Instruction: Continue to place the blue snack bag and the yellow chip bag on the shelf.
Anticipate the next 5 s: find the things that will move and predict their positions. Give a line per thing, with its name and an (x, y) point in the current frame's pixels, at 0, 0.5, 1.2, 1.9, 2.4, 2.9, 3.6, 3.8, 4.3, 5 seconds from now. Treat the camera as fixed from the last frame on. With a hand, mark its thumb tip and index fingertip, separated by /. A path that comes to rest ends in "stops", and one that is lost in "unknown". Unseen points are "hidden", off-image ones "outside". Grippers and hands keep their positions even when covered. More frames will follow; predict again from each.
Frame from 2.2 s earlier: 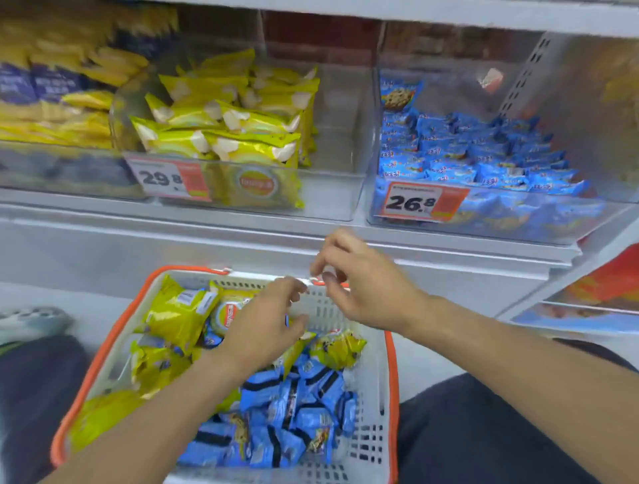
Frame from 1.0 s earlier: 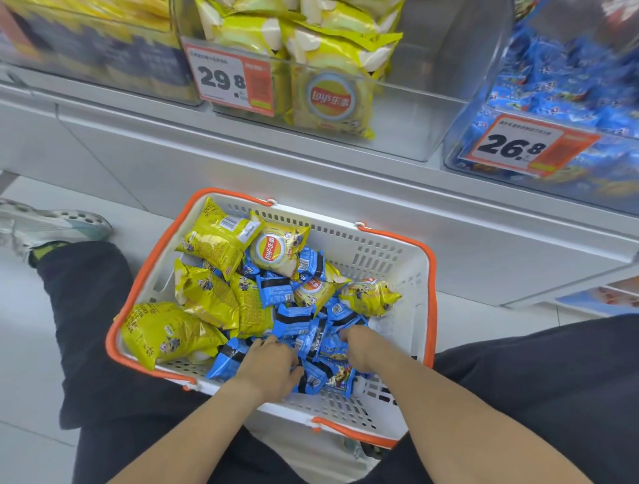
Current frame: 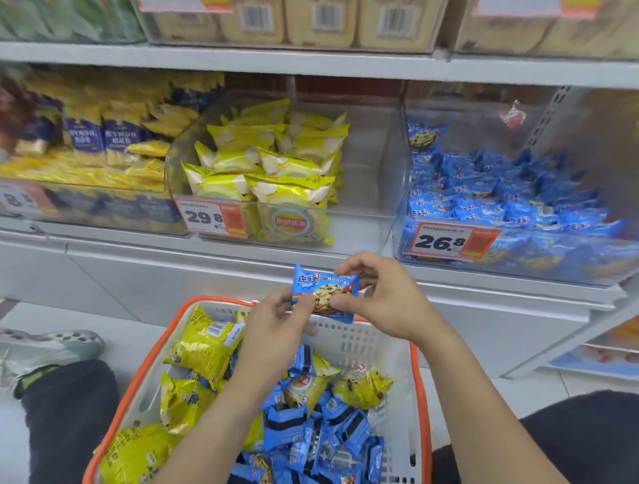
blue cookie snack bag: (326, 293) (471, 163) (422, 139) (423, 138) (427, 143) stops
blue cookie snack bag: (284, 426) (284, 426) (284, 426) (284, 426) (284, 426) (284, 426) (280, 443) (284, 413) (283, 360) (296, 294)
left hand: (308, 294)/(310, 293) (428, 215)/(398, 165) (432, 216)/(400, 159) (433, 216)/(398, 159) (347, 293)/(353, 286) (279, 452)/(274, 419) (270, 458)/(273, 433) (273, 425)/(268, 402) (262, 377)/(264, 364) (286, 299)/(271, 277)
right hand: (330, 303)/(337, 277) (473, 175)/(491, 156) (428, 145)/(429, 129) (439, 144)/(442, 108) (397, 220)/(392, 207) (306, 427)/(308, 408) (283, 462)/(287, 433) (290, 434)/(286, 410) (289, 350)/(284, 340) (315, 298)/(310, 261)

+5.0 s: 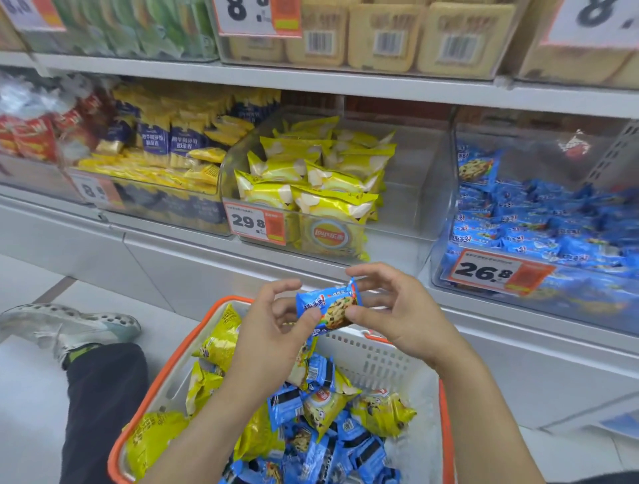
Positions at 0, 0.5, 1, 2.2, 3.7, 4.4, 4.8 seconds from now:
blue cookie snack bag: (327, 306) (484, 193) (477, 163) (477, 163) (476, 171) stops
blue cookie snack bag: hidden hidden hidden hidden outside (320, 400) (346, 355)
left hand: (317, 310)/(305, 286) (456, 219)/(419, 164) (478, 259)/(435, 184) (474, 257)/(438, 189) outside/(296, 483) (306, 401)/(311, 399) (342, 365)/(338, 335)
right hand: (347, 313)/(345, 275) (501, 201)/(501, 176) (486, 171)/(492, 156) (503, 170)/(494, 160) outside (320, 367)/(319, 377) (358, 369)/(363, 353)

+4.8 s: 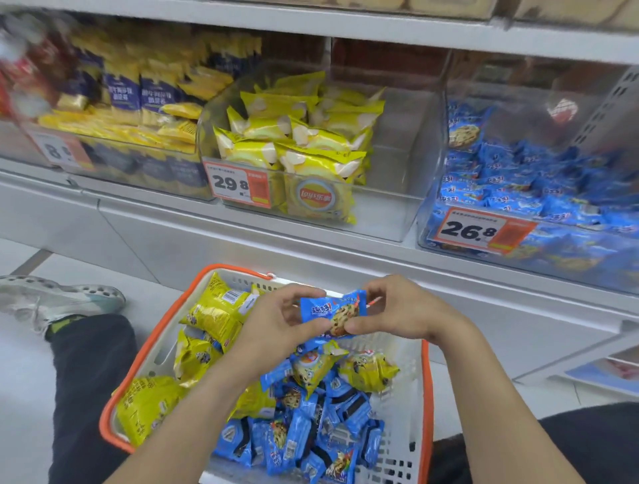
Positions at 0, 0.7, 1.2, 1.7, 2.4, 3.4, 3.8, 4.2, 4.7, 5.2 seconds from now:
blue cookie snack bag: (333, 315) (520, 155) (467, 143) (464, 138) (465, 140) (472, 142) stops
blue cookie snack bag: (308, 336) (308, 336) (308, 336) (308, 336) (308, 336) (308, 336) (308, 337) (317, 327) (340, 296) (416, 244)
left hand: (329, 324)/(325, 296) (445, 215)/(428, 148) (446, 213)/(423, 161) (442, 213)/(421, 161) (445, 212)/(423, 162) (283, 389)/(280, 361) (274, 414)/(274, 382) (282, 389)/(279, 355) (326, 305)/(318, 294) (412, 251)/(410, 237)
right hand: (345, 328)/(350, 312) (508, 167)/(546, 160) (461, 154)/(481, 127) (464, 151)/(469, 129) (464, 157)/(476, 121) (319, 382)/(314, 369) (304, 355)/(315, 327) (324, 329)/(329, 316) (351, 297)/(351, 287) (415, 255)/(426, 229)

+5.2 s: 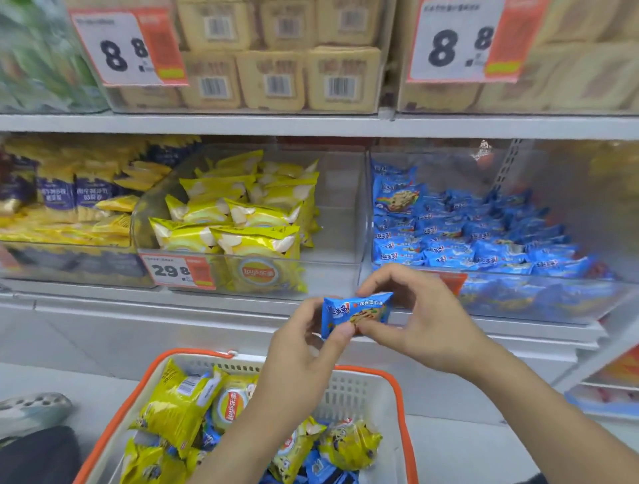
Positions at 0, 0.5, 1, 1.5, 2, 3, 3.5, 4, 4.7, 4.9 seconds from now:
blue cookie snack bag: (355, 313) (410, 197) (392, 199) (395, 201) (393, 198) (395, 205) stops
blue cookie snack bag: hidden hidden hidden hidden hidden hidden outside outside (267, 455) (263, 430)
left hand: (353, 322)/(348, 307) (398, 272)/(365, 212) (393, 271)/(358, 216) (392, 269)/(358, 216) (392, 269)/(359, 217) (317, 333)/(330, 323) outside outside (255, 467)/(254, 448) (255, 442)/(251, 418)
right hand: (357, 325)/(361, 298) (409, 204)/(422, 188) (392, 207)/(395, 192) (393, 205)/(401, 190) (393, 201)/(411, 184) (405, 228)/(399, 222) outside/(316, 483) outside (275, 464)/(263, 427) (275, 424)/(265, 384)

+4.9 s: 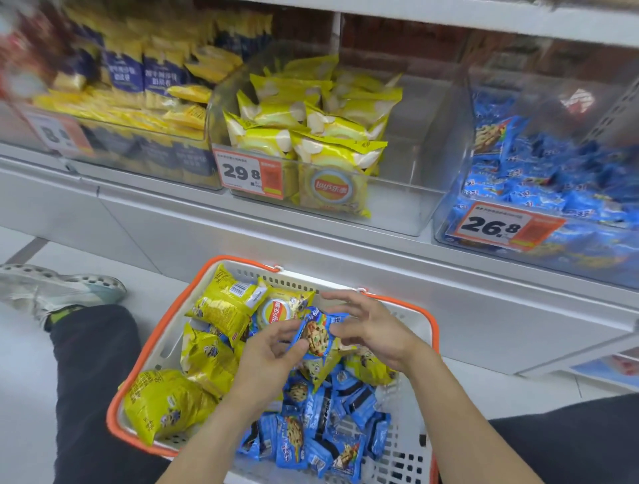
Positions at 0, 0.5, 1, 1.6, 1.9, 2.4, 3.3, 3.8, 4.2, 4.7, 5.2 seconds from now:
blue cookie snack bag: (316, 334) (368, 261) (561, 135) (485, 143) (483, 146) (482, 143) (490, 151) stops
blue cookie snack bag: hidden hidden hidden hidden hidden hidden hidden (322, 407) (318, 409) (338, 355) (381, 307)
left hand: (306, 343)/(304, 324) (359, 249)/(350, 237) (479, 175)/(465, 133) (489, 199)/(463, 144) (490, 198)/(463, 144) (489, 198)/(462, 145) (345, 389)/(341, 382) (309, 439)/(306, 412) (312, 427)/(306, 417) (324, 335)/(321, 340) (363, 308)/(362, 286)
right hand: (328, 332)/(320, 297) (374, 272)/(378, 245) (559, 144)/(582, 120) (490, 144)/(507, 110) (484, 154)/(498, 118) (483, 150)/(503, 114) (369, 358)/(355, 328) (318, 420)/(335, 406) (316, 429)/(337, 420) (342, 374)/(337, 346) (393, 318)/(386, 290)

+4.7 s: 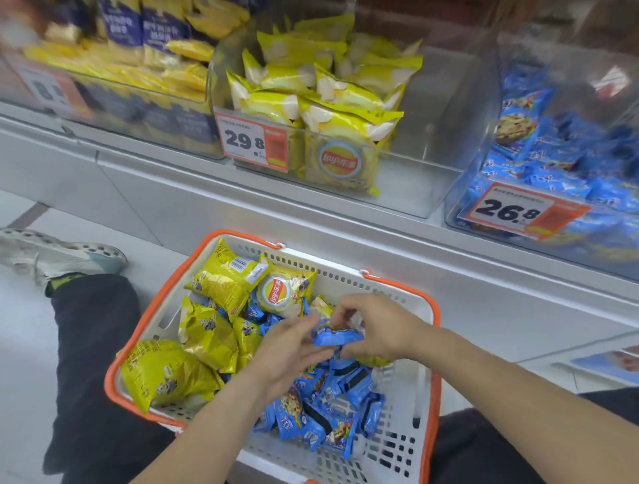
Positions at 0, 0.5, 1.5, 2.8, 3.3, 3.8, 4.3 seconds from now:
blue cookie snack bag: (336, 335) (384, 290) (519, 128) (515, 139) stops
yellow Lay's chip bag: (373, 357) (373, 357) (373, 357) (373, 357) (373, 357) (362, 346) (360, 346)
left hand: (323, 314)/(320, 320) (365, 290)/(366, 268) (507, 181)/(497, 114) (380, 270)/(386, 267) (318, 363)/(319, 328) (322, 346)/(322, 332) (343, 359)/(340, 358)
right hand: (340, 355)/(336, 326) (396, 301)/(391, 272) (537, 129)/(540, 113) (420, 231)/(416, 225) (360, 351)/(355, 317) (379, 343)/(368, 329) (375, 354)/(370, 339)

